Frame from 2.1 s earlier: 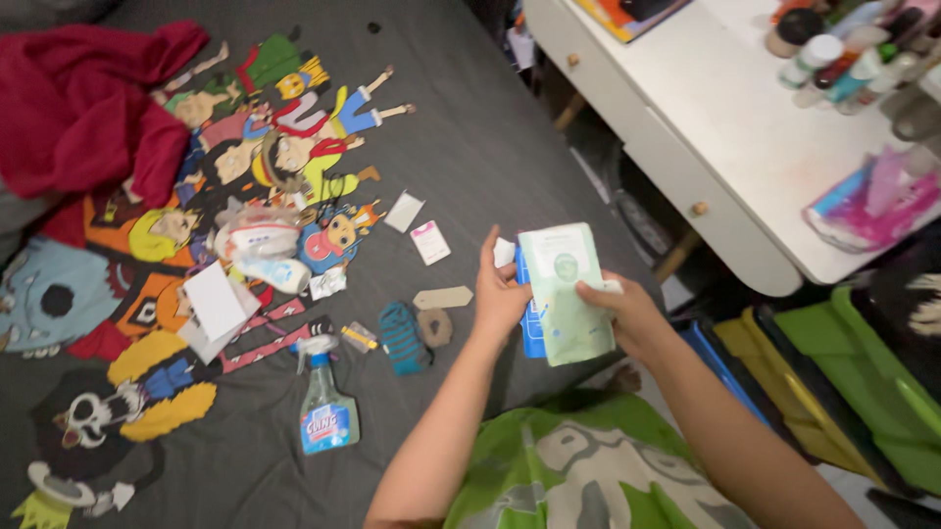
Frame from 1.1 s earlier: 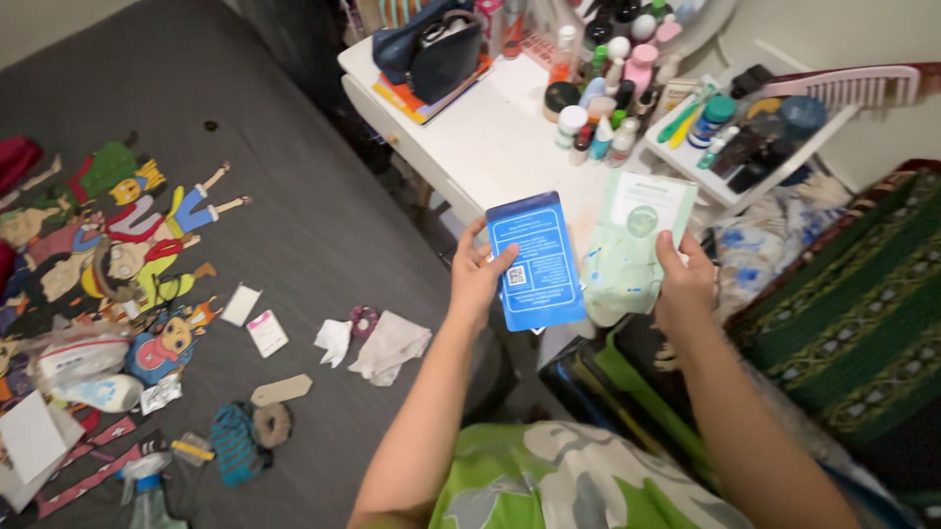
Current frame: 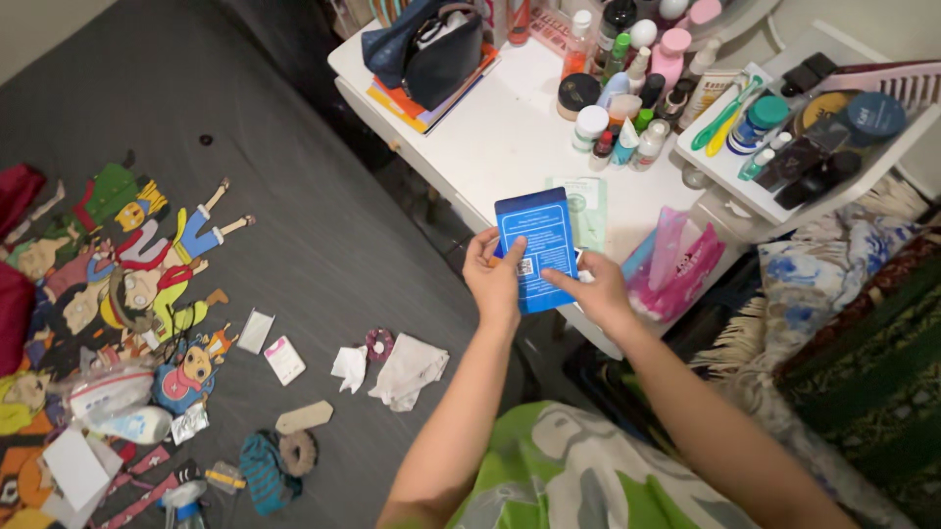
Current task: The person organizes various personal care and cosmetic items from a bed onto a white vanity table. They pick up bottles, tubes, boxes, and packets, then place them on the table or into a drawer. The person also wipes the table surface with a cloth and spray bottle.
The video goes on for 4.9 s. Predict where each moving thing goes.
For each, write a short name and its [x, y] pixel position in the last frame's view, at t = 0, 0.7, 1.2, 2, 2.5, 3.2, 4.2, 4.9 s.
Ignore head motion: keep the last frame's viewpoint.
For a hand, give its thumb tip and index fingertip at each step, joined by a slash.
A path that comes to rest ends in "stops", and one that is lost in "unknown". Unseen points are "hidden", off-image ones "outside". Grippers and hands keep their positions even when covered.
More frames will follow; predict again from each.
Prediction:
pale green sachet: [584, 210] [584, 210] [584, 210] [584, 210] [584, 210] [584, 210] [599, 152] [605, 185]
blue Instan Plong packet: [537, 250] [537, 169] [544, 170] [544, 170] [572, 136] [574, 147] [592, 147] [614, 193]
Hansaplast plaster packet: hidden [488, 231] [561, 217] [685, 214] [662, 228] [650, 243] [583, 223] [588, 240]
left hand: [517, 239]/[502, 229] [453, 233]/[454, 225] [525, 253]/[520, 248] [574, 241]/[524, 220] [544, 229]/[531, 221] [575, 153]/[578, 146] [568, 227]/[554, 197] [577, 241]/[572, 209]
right hand: [547, 274]/[558, 269] [562, 235]/[565, 216] [563, 228]/[576, 219] [688, 226]/[689, 226] [667, 241]/[666, 238] [656, 253]/[656, 246] [587, 231]/[594, 219] [601, 236]/[616, 226]

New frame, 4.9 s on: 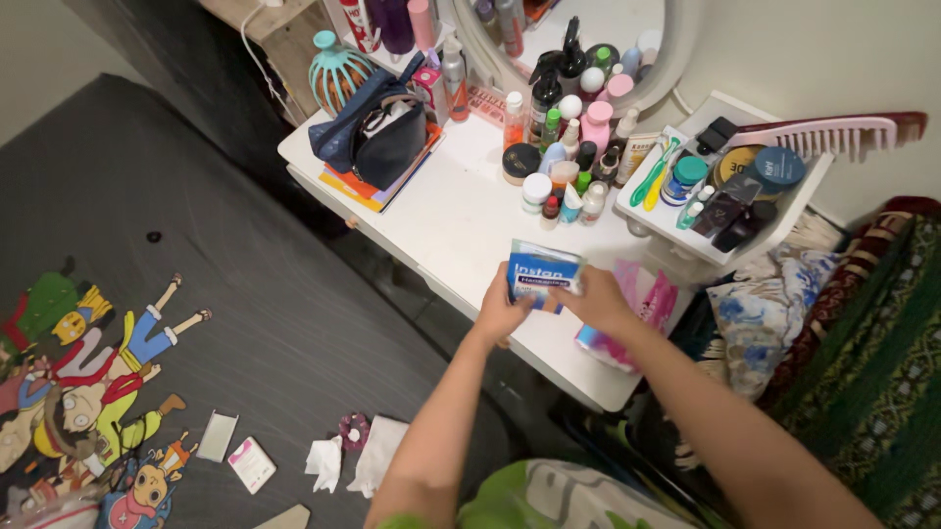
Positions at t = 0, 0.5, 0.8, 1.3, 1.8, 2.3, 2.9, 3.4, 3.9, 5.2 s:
pale green sachet: [545, 250] [631, 334] [629, 312] [497, 67] outside hidden hidden hidden hidden hidden
blue Instan Plong packet: [543, 273] [588, 307] [583, 290] [495, 129] outside [476, 15] [475, 34] [476, 54] [477, 45] [471, 31]
Hansaplast plaster packet: [541, 295] [560, 295] [556, 285] [501, 170] [501, 27] [491, 57] [487, 66] [483, 79] [484, 77] [480, 56]
left hand: [531, 297]/[523, 268] [552, 312]/[543, 280] [549, 300]/[539, 266] [491, 172]/[463, 138] [462, 123]/[456, 99] [484, 131]/[497, 98] [490, 136]/[494, 109] [498, 101]/[488, 76] [503, 115]/[490, 77] [491, 77]/[473, 67]
right hand: [552, 292]/[565, 280] [605, 313]/[612, 293] [594, 299]/[584, 273] [520, 142]/[532, 134] [508, 3]/outside [496, 29]/[498, 27] [496, 65]/[500, 39] [487, 56]/[498, 43] [487, 48]/[497, 43] [489, 8]/[483, 3]

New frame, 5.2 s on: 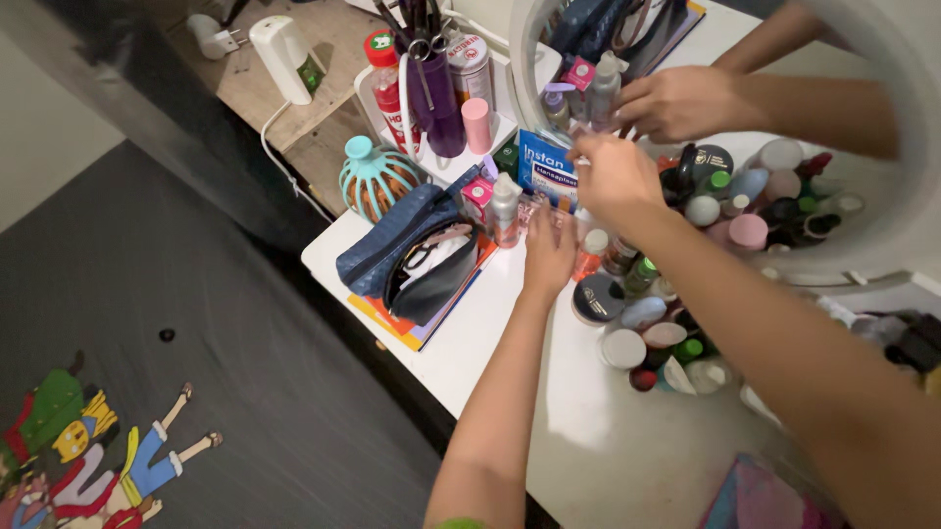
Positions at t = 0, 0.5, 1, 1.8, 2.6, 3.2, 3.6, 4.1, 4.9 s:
blue Instan Plong packet: [545, 160] [527, 178] stops
Hansaplast plaster packet: [553, 185] [533, 202] stops
left hand: [570, 220]/[546, 200] [574, 384]/[562, 361] outside outside outside outside outside outside outside
right hand: [583, 166]/[573, 157] [612, 326]/[627, 295] outside outside outside outside outside outside outside

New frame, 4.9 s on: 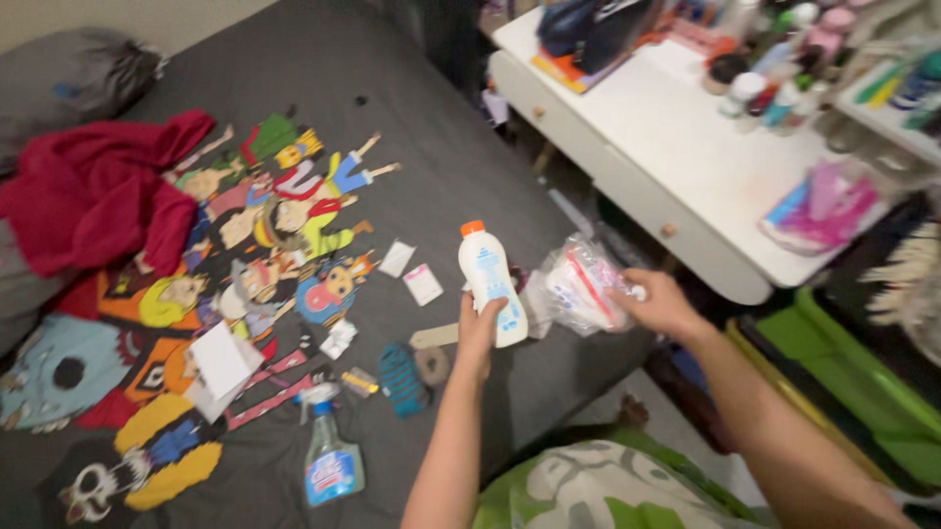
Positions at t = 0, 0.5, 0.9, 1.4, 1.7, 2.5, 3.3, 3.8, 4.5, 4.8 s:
white bottle with orange cap: [493, 284] [695, 218] [757, 188] [768, 132] [712, 109] outside outside stops
clear zip bag with red stripe: [584, 287] [851, 176] [870, 205] [850, 160] stops
brown scrunchie: [432, 364] [432, 364] [432, 364] [432, 364] [432, 364] [432, 364] [432, 364] [432, 364] [432, 364] [445, 340]
left hand: [501, 300]/[489, 288] [706, 237]/[681, 225] [772, 212]/[741, 195] [728, 188]/[725, 137] [686, 167]/[677, 109] [663, 91]/[654, 60] [672, 80]/[657, 52] [638, 118]/[615, 94] [475, 327]/[458, 322] [457, 356]/[440, 349]
right hand: [609, 294]/[614, 281] [896, 179]/[890, 151] [895, 174]/[912, 159] [776, 107]/[788, 100] [724, 81]/[730, 71] outside outside [626, 59]/[617, 60] [516, 261]/[513, 255] [474, 274]/[473, 271]

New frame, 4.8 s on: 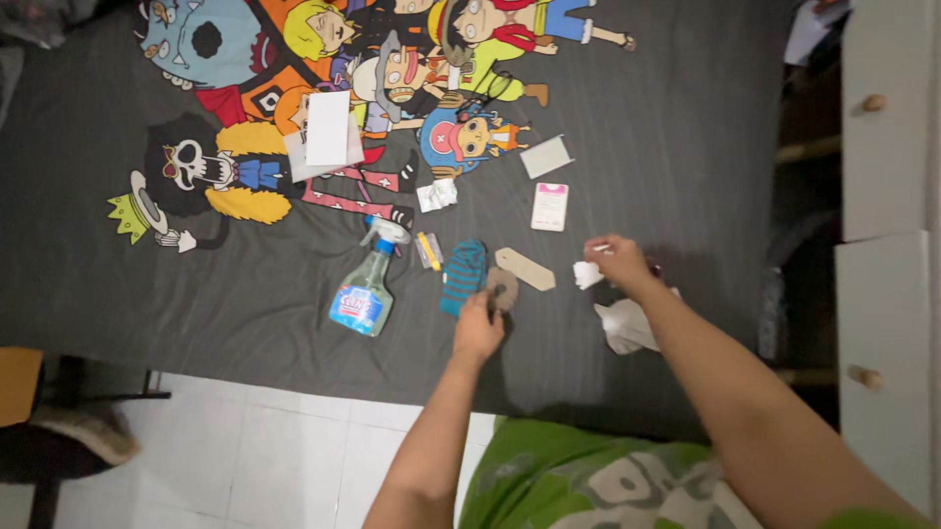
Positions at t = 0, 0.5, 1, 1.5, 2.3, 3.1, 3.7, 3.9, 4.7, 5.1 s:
brown scrunchie: [501, 288] [506, 297] hidden hidden [451, 320] [500, 331] [702, 321] [808, 338] [940, 353] [938, 353]
small clear case with yellow strip: [428, 251] [428, 251] [428, 251] [441, 246] [436, 272] [499, 287] [772, 291] [904, 322] outside outside
pink and white card packet: [550, 206] [543, 203] [551, 253] [551, 253] [551, 253] [563, 243] outside outside outside outside
pale lavender card packet: [545, 157] [545, 157] [545, 157] [533, 194] [508, 210] [575, 266] outside outside outside outside
left hand: [497, 312]/[490, 290] [499, 308]/[495, 293] [425, 263]/[419, 275] [454, 254]/[429, 245] [437, 273]/[440, 274] [497, 284]/[502, 284] [761, 285]/[757, 289] [892, 314]/[884, 319] outside outside
right hand: [586, 252]/[589, 246] [542, 215]/[564, 210] [545, 201]/[547, 179] [532, 200]/[536, 191] [511, 220]/[517, 200] [568, 271]/[582, 257] outside outside outside outside

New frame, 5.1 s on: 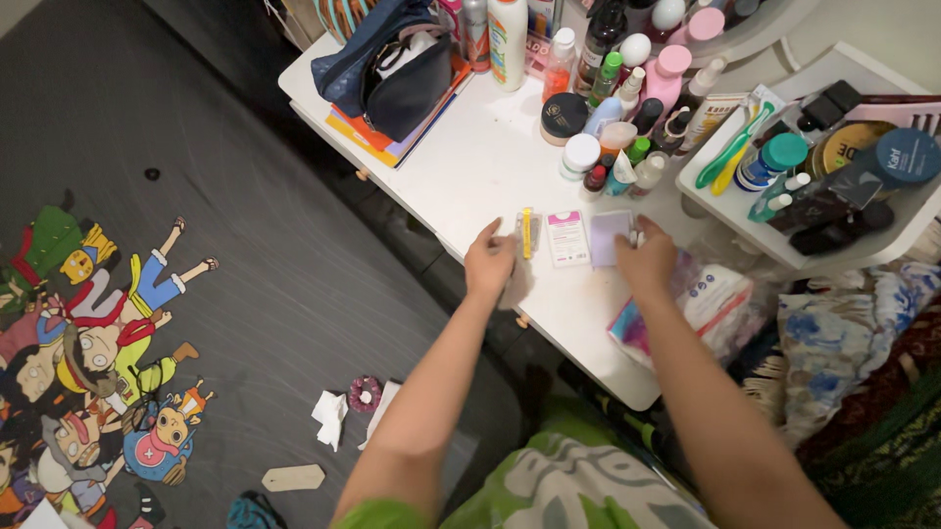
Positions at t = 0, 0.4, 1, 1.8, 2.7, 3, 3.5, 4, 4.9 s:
Hansaplast plaster packet: [540, 18] [540, 18] [540, 18] [540, 18] [540, 18] [540, 18] [540, 18] [535, 6] outside
brown scrunchie: [515, 285] [525, 302] hidden hidden hidden hidden hidden hidden hidden
small clear case with yellow strip: [526, 234] [526, 234] [526, 234] [523, 212] [516, 200] [510, 190] [488, 137] [483, 117] [480, 110]
pink and white card packet: [568, 238] [568, 238] [568, 238] [557, 208] [529, 190] [521, 179] [497, 128] [493, 108] [488, 96]
pale lavender card packet: [610, 238] [603, 233] [610, 229] [559, 232] [529, 208] [520, 197] [497, 142] [492, 121] [486, 110]
crumpled silver-white wrapper: hidden hidden hidden hidden hidden [577, 231] [556, 228] stops
left hand: [513, 239]/[498, 221] [525, 259]/[517, 262] [564, 265]/[544, 260] [540, 228]/[510, 221] [540, 226]/[500, 205] [527, 218]/[497, 197] [495, 165]/[474, 147] [488, 144]/[465, 123] [487, 137]/[460, 118]
right hand: [618, 235]/[639, 218] [570, 249]/[599, 230] [615, 229]/[632, 224] [554, 237]/[585, 226] [548, 221]/[553, 203] [566, 239]/[571, 206] outside [533, 21]/[543, 16] [532, 61]/[530, 42]

